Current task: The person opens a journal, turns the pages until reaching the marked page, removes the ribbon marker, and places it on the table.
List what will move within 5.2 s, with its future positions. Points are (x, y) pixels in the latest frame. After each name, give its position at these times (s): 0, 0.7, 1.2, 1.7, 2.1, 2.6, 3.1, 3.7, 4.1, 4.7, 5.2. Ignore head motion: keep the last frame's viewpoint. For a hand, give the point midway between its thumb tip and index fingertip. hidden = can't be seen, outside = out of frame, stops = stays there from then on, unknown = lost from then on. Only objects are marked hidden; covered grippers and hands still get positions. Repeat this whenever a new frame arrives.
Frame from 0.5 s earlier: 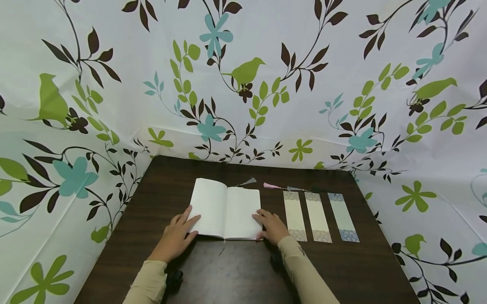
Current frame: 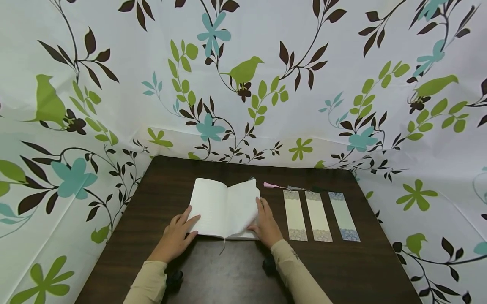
right hand: (249, 217) (215, 238) (213, 240) (221, 238) (248, 227) (252, 225) (243, 218) (228, 215) (215, 220) (214, 234) (249, 226)

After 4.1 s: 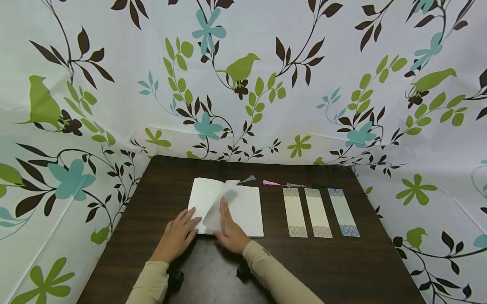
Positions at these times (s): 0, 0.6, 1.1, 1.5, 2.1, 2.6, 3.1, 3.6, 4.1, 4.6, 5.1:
beige bookmark with gray tassel: hidden hidden hidden hidden (243, 219) (243, 219) (239, 208) (247, 207) (267, 207) (273, 209) (272, 209)
right hand: (214, 219) (213, 232) (248, 224) (252, 224) (241, 214) (217, 226) (217, 228) (237, 223) (258, 221) (267, 224) (267, 220)

